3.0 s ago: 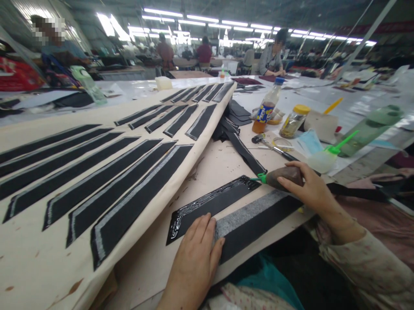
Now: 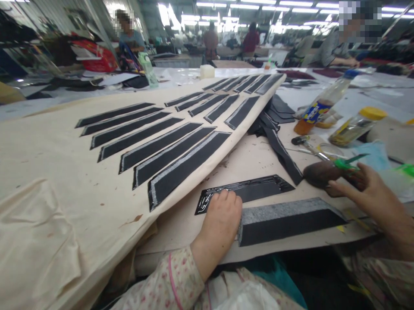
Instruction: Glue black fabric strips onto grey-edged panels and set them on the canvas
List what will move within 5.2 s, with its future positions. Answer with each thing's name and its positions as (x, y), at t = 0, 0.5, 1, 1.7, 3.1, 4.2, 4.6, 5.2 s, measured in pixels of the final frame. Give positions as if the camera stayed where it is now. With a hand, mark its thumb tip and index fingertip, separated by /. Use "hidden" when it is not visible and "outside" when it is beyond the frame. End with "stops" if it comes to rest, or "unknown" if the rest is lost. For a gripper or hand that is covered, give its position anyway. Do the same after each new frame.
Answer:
grey-edged black panel: (290, 221) (290, 221) (290, 221) (296, 218) (298, 222) (271, 225) (265, 184) (258, 187)
left hand: (234, 208)/(238, 209) (230, 227)/(236, 226) (250, 282)/(261, 264) (246, 264)/(254, 239) (275, 255)/(282, 242) (210, 222)/(212, 194) (208, 202)/(207, 182) (207, 202)/(206, 186)
right hand: (334, 180)/(362, 164) (262, 247)/(254, 240) (262, 239)/(256, 241) (271, 218)/(268, 218) unknown

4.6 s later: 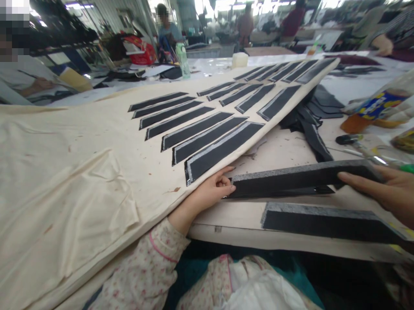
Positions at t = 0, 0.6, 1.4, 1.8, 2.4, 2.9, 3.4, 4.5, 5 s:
grey-edged black panel: (299, 179) (288, 182) (272, 183) (270, 185) (269, 184) (267, 185) (270, 184) (275, 188) (276, 188)
left hand: (236, 187)/(235, 170) (232, 189)/(232, 174) (233, 188)/(235, 176) (234, 187)/(236, 182) (233, 187)/(236, 187) (232, 188)/(236, 189) (237, 191)/(239, 190) (211, 191)/(216, 185) (211, 192)/(217, 187)
right hand: (334, 172)/(337, 177) (322, 180)/(327, 181) (322, 179)/(328, 186) (323, 182)/(330, 188) (320, 184)/(329, 191) (320, 185)/(313, 185) (325, 190)/(319, 188) (246, 197)/(243, 201) (246, 195)/(244, 199)

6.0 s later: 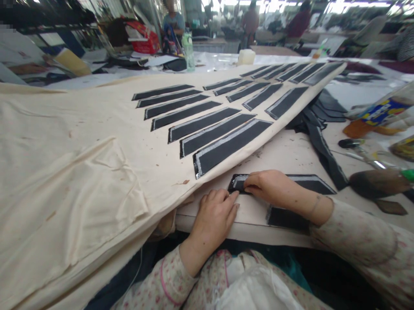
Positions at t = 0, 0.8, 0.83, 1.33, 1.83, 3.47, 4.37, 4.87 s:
black fabric strip: (285, 184) (286, 183) (286, 183) (285, 183) (280, 168) (139, 146) (124, 131) (129, 132)
grey-edged black panel: (285, 185) (285, 184) (285, 184) (284, 184) (284, 175) (148, 152) (124, 132) (129, 132)
left hand: (236, 206)/(239, 194) (238, 208)/(242, 195) (238, 207)/(242, 195) (239, 205)/(239, 192) (244, 200)/(245, 191) unknown
right hand: (247, 188)/(247, 191) (248, 188)/(246, 190) (248, 188)/(246, 190) (248, 188)/(249, 190) (285, 165)/(288, 169) (288, 208)/(241, 189) (275, 152)/(262, 124) unknown

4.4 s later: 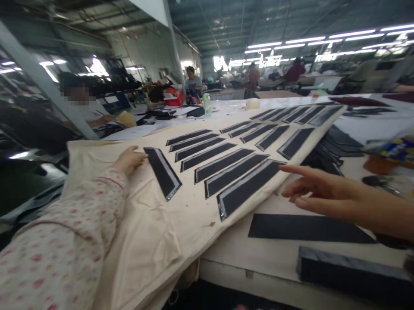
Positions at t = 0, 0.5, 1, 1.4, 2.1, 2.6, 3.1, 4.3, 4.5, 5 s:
left hand: (152, 150)/(150, 147) (196, 111)/(189, 101) (356, 239)/(370, 228) (270, 238)/(272, 228) stops

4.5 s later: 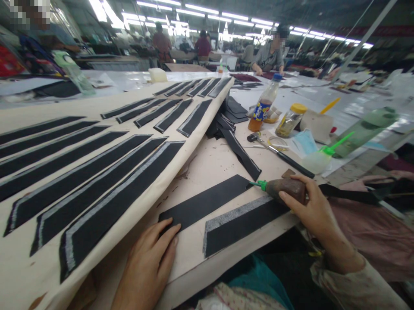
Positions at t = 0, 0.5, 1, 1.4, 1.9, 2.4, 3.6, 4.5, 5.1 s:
brown glue squeeze bottle with green nozzle: (284, 189) (280, 190) (273, 190) (272, 188) (271, 183) (264, 182) (254, 195) (243, 199) (241, 196)
right hand: (281, 193)/(289, 178) (277, 192)/(285, 177) (272, 191)/(280, 176) (270, 189)/(277, 174) (266, 186)/(275, 172) (263, 184)/(271, 171) (253, 198)/(261, 181) (242, 201)/(250, 184) (239, 199)/(248, 182)

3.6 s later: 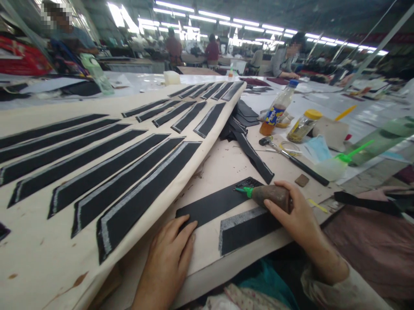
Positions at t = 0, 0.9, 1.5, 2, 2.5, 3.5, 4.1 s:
brown glue squeeze bottle with green nozzle: (269, 197) (258, 200) (256, 197) (240, 204) (241, 210) (244, 209) (229, 211)
left hand: (191, 237)/(196, 224) (190, 238)/(197, 225) (190, 239)/(197, 225) (190, 240)/(197, 225) (191, 241)/(198, 226) (190, 242)/(198, 229) (190, 254)/(197, 235)
right hand: (268, 199)/(276, 183) (258, 202)/(265, 186) (255, 200)/(263, 184) (239, 208)/(245, 188) (241, 213)/(248, 193) (241, 212)/(249, 192) (229, 215)/(235, 194)

